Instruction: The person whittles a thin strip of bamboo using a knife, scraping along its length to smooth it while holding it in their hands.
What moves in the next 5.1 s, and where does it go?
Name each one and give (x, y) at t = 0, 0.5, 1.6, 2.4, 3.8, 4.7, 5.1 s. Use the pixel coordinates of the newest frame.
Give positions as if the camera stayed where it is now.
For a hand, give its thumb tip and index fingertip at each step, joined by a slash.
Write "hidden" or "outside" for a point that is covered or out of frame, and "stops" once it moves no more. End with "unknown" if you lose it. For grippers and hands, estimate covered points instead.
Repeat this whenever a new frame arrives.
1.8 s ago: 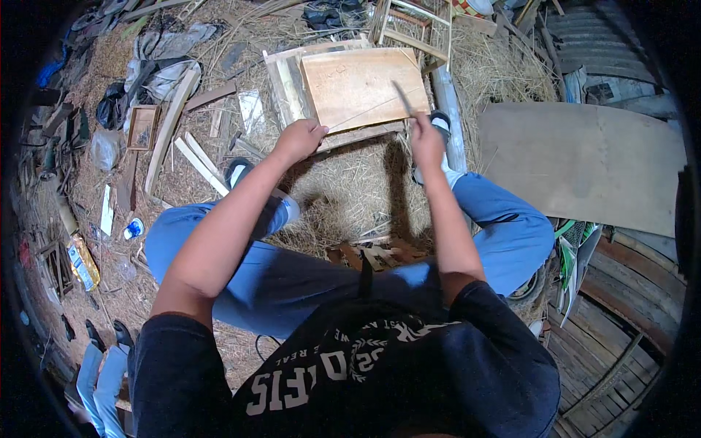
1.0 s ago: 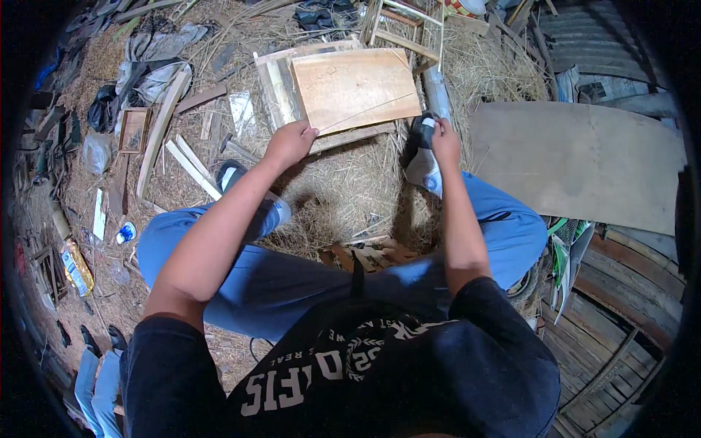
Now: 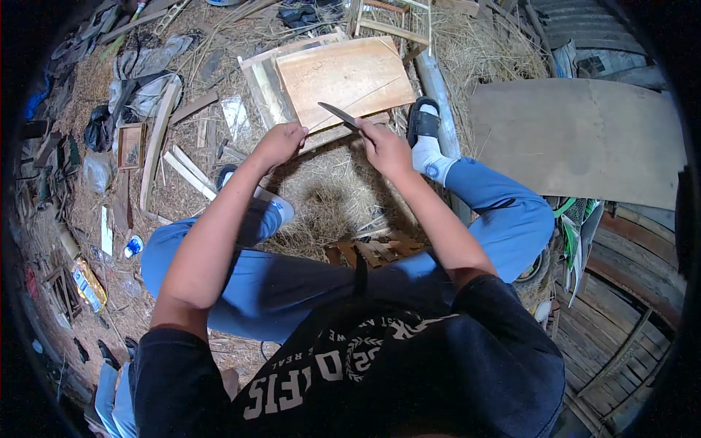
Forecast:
black-handled knife: (350, 120) hidden outside (537, 0) (534, 28) (519, 8) (540, 9)
thin bamboo strip: (354, 103) (356, 102) outside outside outside outside outside
left hand: (306, 129)/(299, 145) (309, 128)/(301, 143) (380, 45)/(376, 75) (413, 39)/(403, 54) outside outside outside
right hand: (372, 133)/(367, 121) (434, 101)/(435, 97) outside outside (519, 6)/(516, 13) outside/(492, 0) outside

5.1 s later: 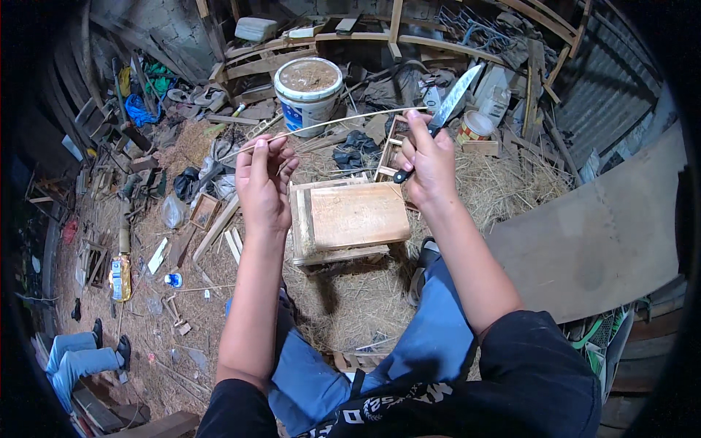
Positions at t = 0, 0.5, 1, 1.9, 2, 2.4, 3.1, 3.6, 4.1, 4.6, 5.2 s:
black-handled knife: (437, 124) (441, 117) (469, 112) (412, 116) (416, 116) (413, 119) (352, 159) (354, 164) (364, 171) (395, 133) (365, 157)
thin bamboo strip: (324, 124) (315, 122) (378, 126) (373, 147) (375, 149) (372, 151) (354, 134) (353, 134) (364, 143) (359, 143) (358, 133)
left hand: (258, 142)/(265, 138) (258, 140)/(263, 135) (335, 182)/(343, 202) (359, 172)/(370, 177) (359, 176)/(369, 183) (354, 178)/(364, 190) (338, 171)/(346, 176) (334, 177)/(342, 174) (336, 186)/(343, 185) (343, 172)/(347, 187) (337, 172)/(343, 166)
right hand: (412, 112)/(414, 120) (419, 104)/(420, 111) (441, 103)/(444, 109) (386, 128)/(389, 131) (390, 127)/(392, 130) (391, 126)/(390, 132) (358, 165)/(366, 171) (352, 173)/(368, 181) (358, 181)/(377, 185) (396, 135)/(399, 145) (365, 165)/(379, 174)

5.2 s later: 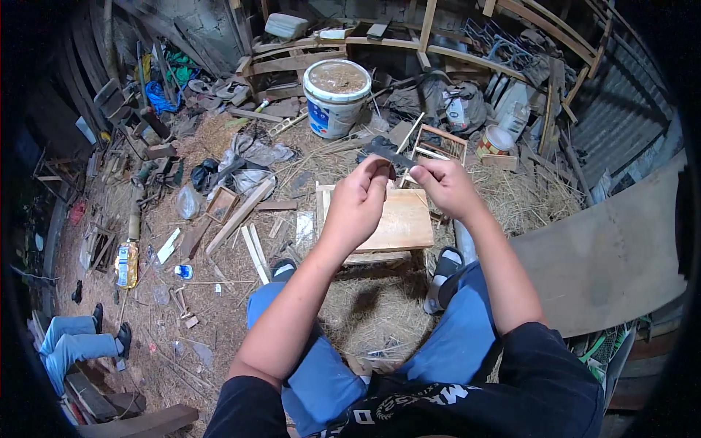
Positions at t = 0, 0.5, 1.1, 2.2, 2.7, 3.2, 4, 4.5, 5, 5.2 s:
black-handled knife: (407, 163) (434, 136) (397, 159) (445, 138) (440, 166) (440, 186) (403, 244) (403, 248) (380, 258) (406, 247)
thin bamboo strip: (406, 139) (396, 144) (389, 151) (412, 159) (368, 230) (369, 240) (365, 242) (368, 240) stops
left hand: (383, 175)/(389, 170) (379, 171)/(386, 181) (380, 176)/(385, 189) (376, 194)/(375, 204) (340, 237)/(335, 239) (335, 245)/(332, 247) (339, 245)/(338, 247) stops
right hand: (409, 171)/(419, 181) (436, 136)/(440, 157) (407, 154)/(415, 168) (424, 145)/(430, 151) (434, 170)/(438, 174) (441, 190)/(437, 193) (403, 245)/(406, 255) (401, 250)/(402, 261) (381, 261)/(381, 272) (402, 250)/(402, 262)

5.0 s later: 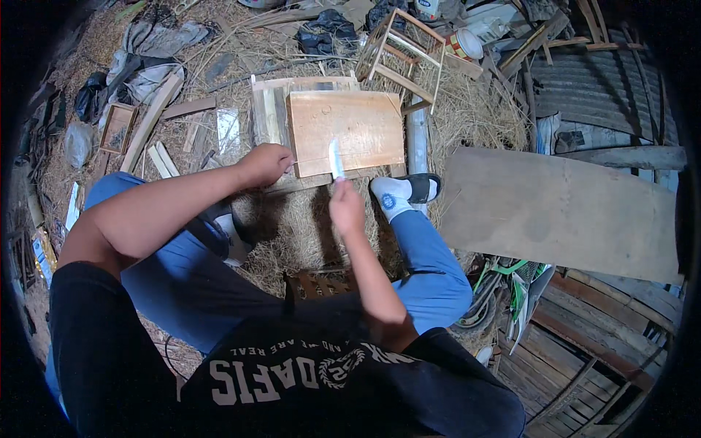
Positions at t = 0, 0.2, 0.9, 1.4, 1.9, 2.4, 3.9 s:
black-handled knife: (338, 174) (369, 161) (348, 164) (361, 161) (349, 167) (361, 165) (366, 163)
right hand: (342, 179)/(339, 189) (366, 166)/(362, 176) (354, 170)/(350, 178) (355, 168)/(351, 179) (352, 173)/(348, 183) (352, 172)/(345, 183) (368, 167)/(363, 180)

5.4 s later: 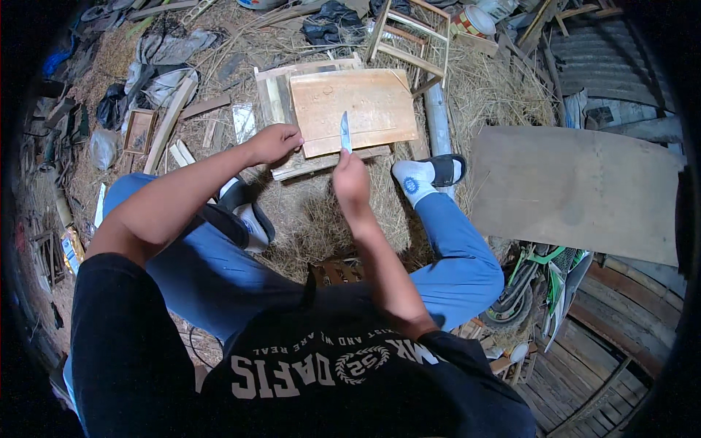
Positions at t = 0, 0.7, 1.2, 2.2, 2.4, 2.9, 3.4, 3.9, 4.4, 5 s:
black-handled knife: (346, 147) (352, 145) (380, 147) (486, 200) (509, 216) (522, 259) (524, 282) (527, 279) (545, 297) (566, 344)
thin bamboo strip: (342, 136) (343, 136) (344, 133) (552, 92) (582, 136) (593, 214) (604, 281) (606, 251) (603, 282) (575, 353)
left hand: (301, 140)/(292, 148) (304, 142)/(294, 149) (307, 139)/(299, 145) (509, 156)/(505, 152) (543, 184)/(537, 176) (568, 240)/(565, 232) (599, 287)/(597, 281) (612, 252)/(608, 246) (604, 285)/(601, 279) (577, 373)/(574, 363)
right hand: (349, 149)/(346, 161) (351, 147)/(346, 160) (383, 150)/(373, 163) (489, 195)/(470, 191) (509, 209)/(496, 206) (513, 257)/(511, 255) (514, 288)/(506, 283) (536, 278)/(525, 266) (551, 294)/(548, 280) (573, 339)/(567, 334)

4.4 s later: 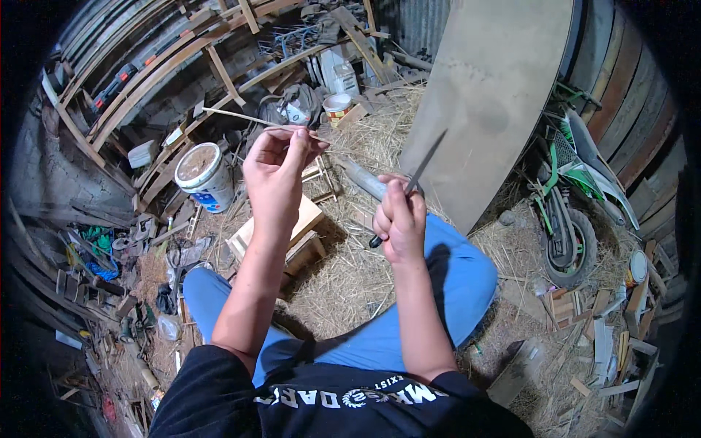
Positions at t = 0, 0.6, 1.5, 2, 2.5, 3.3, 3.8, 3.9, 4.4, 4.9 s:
black-handled knife: (410, 187) (372, 178) (340, 150) (331, 152) (331, 170) (299, 208) (304, 190) (304, 190) (322, 190) (326, 213)
thin bamboo strip: (296, 131) (256, 180) (266, 175) (264, 175) (274, 181) (274, 222) (262, 217) (262, 217) (276, 216) (288, 233)
left hand: (299, 130)/(302, 132) (237, 183)/(245, 183) (214, 204)/(221, 200) (218, 201)/(222, 196) (230, 199)/(233, 194) (247, 246)/(246, 246) (231, 243)/(230, 245) (232, 244)/(231, 245) (242, 244)/(241, 244) (257, 256)/(257, 260)
right hand: (398, 179)/(382, 178) (340, 168)/(332, 176) (317, 144)/(315, 149) (315, 149)/(309, 151) (317, 167)/(312, 166) (286, 212)/(286, 212) (293, 189)/(290, 193) (294, 190)/(291, 193) (310, 189)/(312, 193) (314, 212)/(317, 218)

